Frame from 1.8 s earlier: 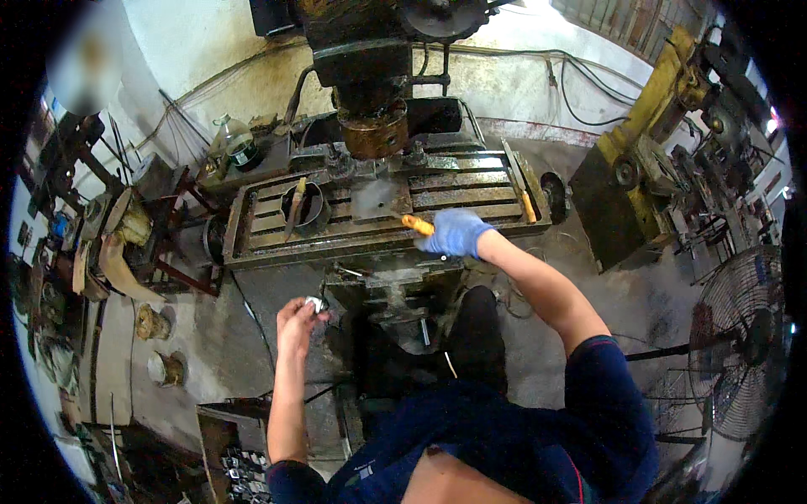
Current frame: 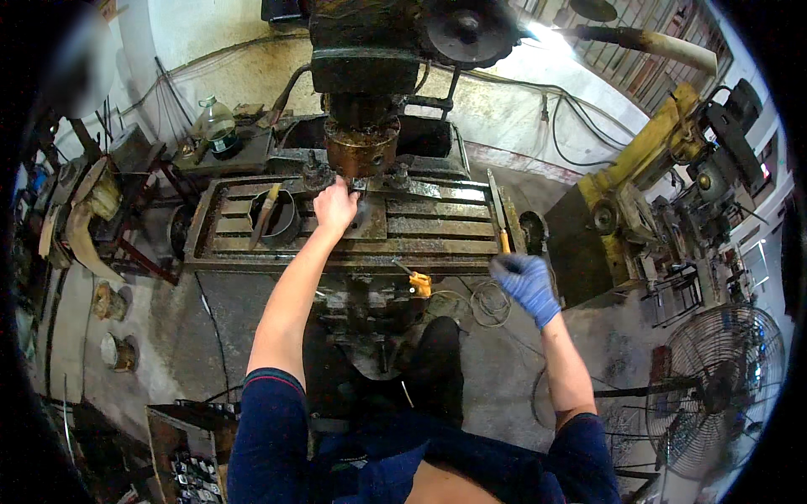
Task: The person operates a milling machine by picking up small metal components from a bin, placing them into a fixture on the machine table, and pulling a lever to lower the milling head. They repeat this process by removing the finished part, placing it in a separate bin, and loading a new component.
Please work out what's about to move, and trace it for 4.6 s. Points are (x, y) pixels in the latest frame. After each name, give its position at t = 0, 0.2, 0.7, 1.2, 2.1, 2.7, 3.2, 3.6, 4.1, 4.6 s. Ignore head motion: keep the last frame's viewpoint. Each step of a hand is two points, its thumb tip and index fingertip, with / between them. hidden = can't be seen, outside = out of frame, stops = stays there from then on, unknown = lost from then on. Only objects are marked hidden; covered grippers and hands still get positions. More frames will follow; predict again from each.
long machine feed lever: (624, 42) (624, 42) (604, 116) (575, 130) (575, 133) (568, 139) (558, 148) (550, 150) (571, 151) (598, 136)
wooden-handled oil brush: (265, 214) (265, 214) (265, 214) (265, 214) (299, 206) (339, 194) (345, 207) (342, 210) (343, 207) (344, 201)
left hand: (355, 195)/(346, 189) (353, 195)/(342, 188) (355, 196)/(341, 198) (352, 195)/(340, 192) (278, 222)/(280, 215) (326, 204)/(326, 196) (323, 220)/(325, 213) (317, 225)/(321, 217) (319, 222)/(323, 214) (323, 218)/(326, 210)
right hand: (492, 270)/(498, 262) (582, 160)/(585, 142) (696, 188)/(667, 161) (651, 216)/(622, 205) (652, 215)/(622, 206) (641, 226)/(609, 222) (624, 233)/(589, 235) (607, 236)/(579, 241) (623, 233)/(601, 196) (658, 201)/(628, 178)

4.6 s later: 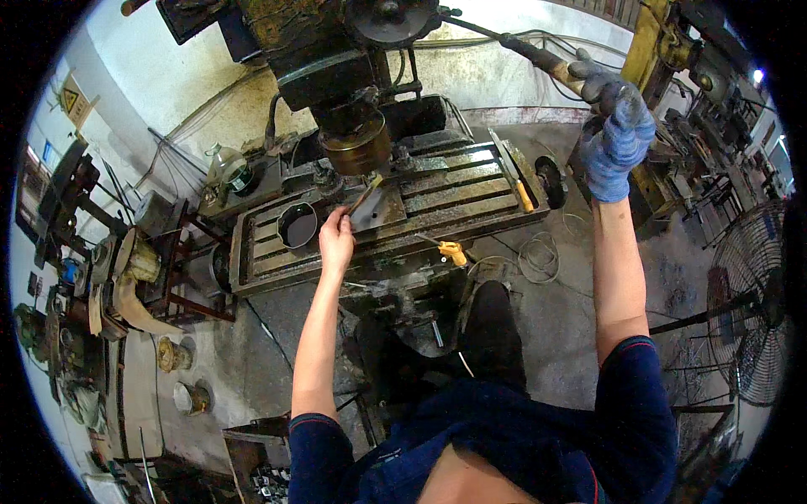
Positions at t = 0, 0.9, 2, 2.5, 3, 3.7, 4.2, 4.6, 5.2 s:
orange air blow gun: (451, 252) (451, 252) (436, 229) (407, 207) (453, 219) (437, 254) (430, 292) (400, 337) (440, 236)
long machine feed lever: (540, 58) outside stops
wooden-handled oil brush: (362, 197) (286, 214) (284, 231) stops
small metal block: hidden hidden hidden hidden hidden hidden (238, 465) (318, 332) (362, 268)
left hand: (346, 217)/(347, 209) (284, 234)/(281, 224) (238, 344)/(231, 336) (216, 444)/(211, 441) (259, 483)/(249, 487) (263, 476)/(265, 475) (244, 468)/(240, 467) (310, 328)/(311, 328) (358, 266)/(358, 268)
right hand: (625, 98)/(592, 87) (602, 133)/(599, 110) (438, 252)/(461, 237) (410, 230)/(426, 216) (459, 249)/(465, 241) (445, 283)/(447, 269) (436, 322)/(438, 300) (412, 357)/(437, 332) (440, 250)/(450, 241)

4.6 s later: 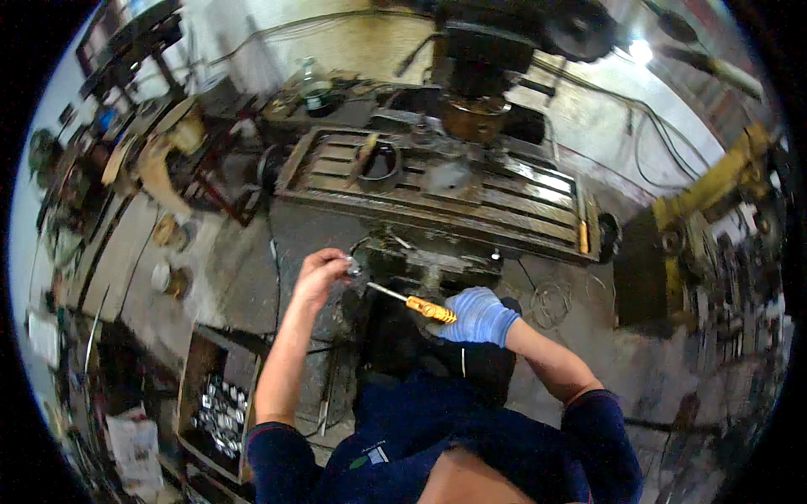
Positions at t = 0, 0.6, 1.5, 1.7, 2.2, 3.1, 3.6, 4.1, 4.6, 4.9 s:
orange air blow gun: (426, 309) (502, 236) (504, 254) stops
long machine feed lever: (706, 66) (706, 66) (706, 66) (706, 66) (705, 81) (673, 129) (673, 130) (669, 133) (662, 136) (655, 141)
small metal block: (351, 267) (428, 227) (463, 156) (459, 154) (456, 153) (460, 156) stops
left hand: (345, 260)/(346, 260) (419, 225)/(418, 226) (459, 167)/(459, 157) (456, 163)/(448, 153) (458, 161)/(445, 150) (457, 162)/(442, 159) (456, 161)/(443, 158) (458, 161)/(443, 158) (445, 167)/(439, 154) (395, 206)/(396, 193)
right hand: (433, 332)/(463, 320) (496, 248)/(506, 246) (563, 306)/(567, 304) (594, 271)/(597, 264) unknown

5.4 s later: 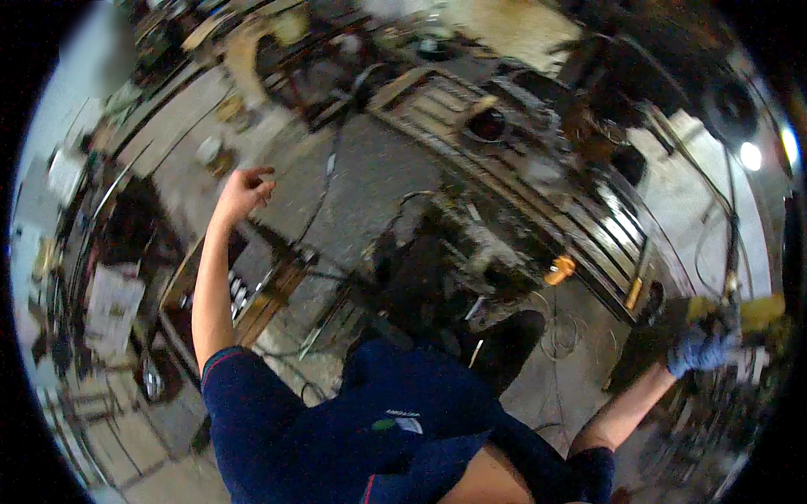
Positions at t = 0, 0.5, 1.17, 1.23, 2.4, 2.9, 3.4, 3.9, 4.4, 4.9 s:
orange air blow gun: (560, 268) (560, 268) (560, 268) (560, 268) (560, 268) (558, 265) (568, 218) (551, 260) (591, 250) (560, 266)
long machine feed lever: (731, 258) (727, 242) (744, 233) (747, 236) hidden hidden hidden hidden hidden hidden
small metal block: hidden hidden (223, 193) (247, 166) (412, 185) (419, 185) (434, 195) (501, 198) (549, 162) (558, 159)
left hand: (269, 187)/(271, 176) (202, 280)/(190, 276) (213, 198)/(216, 189) (235, 166)/(240, 155) (411, 174)/(401, 176) (413, 173)/(399, 178) (429, 182)/(419, 186) (501, 193)/(486, 195) (545, 173)/(535, 160) (548, 166)/(550, 159)
right hand: (721, 307)/(724, 304) (718, 298)/(723, 293) (747, 330)/(736, 305) (749, 327)/(743, 301) (608, 296)/(607, 298) (540, 269)/(549, 268) (561, 237)/(571, 244) (553, 281)/(563, 289) (578, 259)/(580, 254) (563, 287)/(570, 287)

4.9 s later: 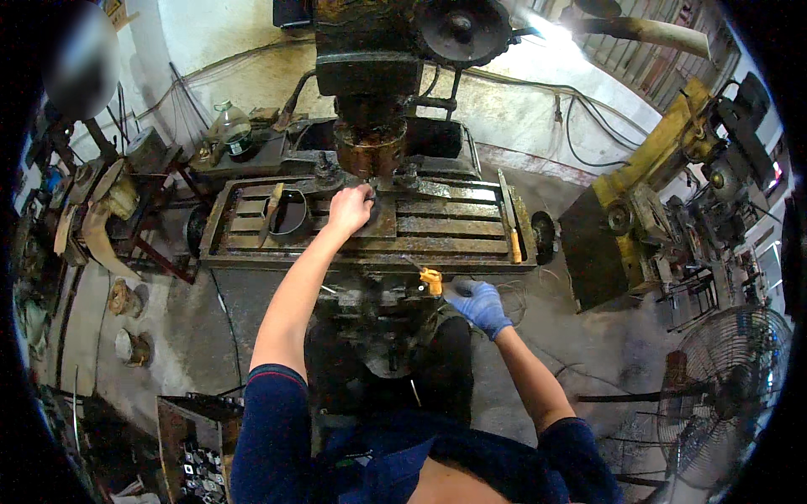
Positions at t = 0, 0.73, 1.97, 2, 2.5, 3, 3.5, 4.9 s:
long machine feed lever: (618, 28) (634, 36) (569, 115) (570, 114) (575, 116) (577, 118) (579, 118) (568, 132)
wooden-handled oil brush: (270, 213) (270, 213) (269, 212) (268, 212) (276, 219) (254, 236) (252, 237) (347, 199)
left hand: (368, 204)/(366, 196) (375, 194)/(363, 188) (269, 232)/(265, 213) (268, 232)/(265, 214) (267, 234)/(270, 225) (244, 253)/(249, 241) (232, 251)/(239, 244) (340, 204)/(339, 200)
right hand: (446, 294)/(456, 286) (735, 85)/(712, 44) (653, 188)/(625, 170) (651, 185)/(625, 168) (652, 187)/(629, 172) (650, 186)/(630, 178) (652, 188)/(630, 166) (633, 214)/(608, 196)

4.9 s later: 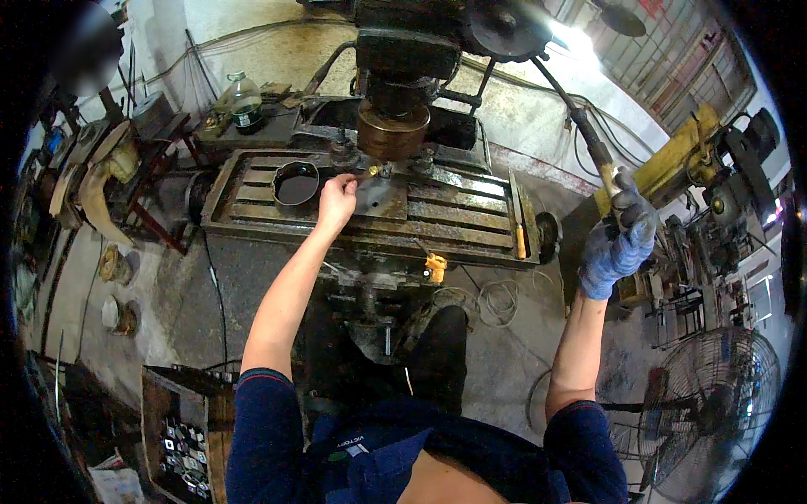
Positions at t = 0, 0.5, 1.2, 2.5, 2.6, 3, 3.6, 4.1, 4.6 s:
orange air blow gun: (435, 266) (435, 266) (435, 266) (435, 266) (435, 266) (435, 266) (490, 233) (402, 195) (344, 331)
long machine feed lever: (590, 137) (581, 144) (573, 140) (647, 91) (651, 87) (645, 63) stops
wooden-handled oil brush: (361, 178) (282, 174) (278, 186) stops
small metal block: hidden hidden hidden (168, 425) (158, 420) (126, 372) (155, 343) (176, 339) (272, 297)
left hand: (353, 182)/(352, 178) (275, 191)/(274, 183) (226, 238)/(214, 221) (172, 424)/(164, 421) (156, 422)/(156, 421) (113, 367)/(120, 367) (144, 327)/(147, 331) (168, 328)/(173, 327) (265, 292)/(272, 278)
right hand: (646, 219)/(623, 200) (622, 228)/(605, 207) (610, 208)/(601, 194) (699, 134)/(711, 122) (693, 160)/(704, 144) (441, 283)/(443, 276) (468, 252)/(484, 240) (404, 215)/(422, 215) (351, 356)/(383, 343)

